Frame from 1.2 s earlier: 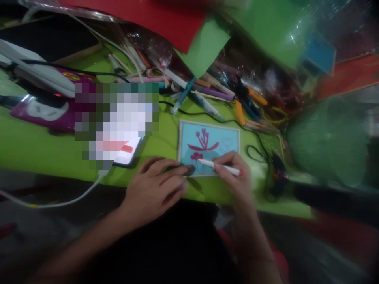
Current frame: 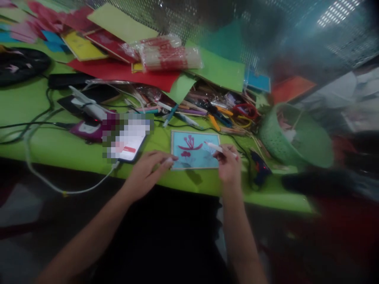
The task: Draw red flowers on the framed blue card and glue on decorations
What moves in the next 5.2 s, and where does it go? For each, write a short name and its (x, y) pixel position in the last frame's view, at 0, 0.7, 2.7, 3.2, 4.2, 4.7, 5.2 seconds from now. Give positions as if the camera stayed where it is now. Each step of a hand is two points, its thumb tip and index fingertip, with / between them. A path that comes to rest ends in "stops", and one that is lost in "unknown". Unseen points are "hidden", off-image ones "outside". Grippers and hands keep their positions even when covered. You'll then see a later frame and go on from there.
framed blue card with red flowers: (195, 150) (197, 150) (199, 140) stops
white marker with red tip: (221, 150) (228, 150) (242, 140) (201, 158) (197, 160) stops
left hand: (171, 160)/(175, 161) (176, 139)/(171, 132) (176, 124)/(182, 124) (178, 133)/(181, 122) stops
right hand: (222, 147)/(222, 150) (222, 147)/(223, 141) (238, 152)/(237, 141) (200, 160)/(196, 157) (195, 159)/(192, 156) stops

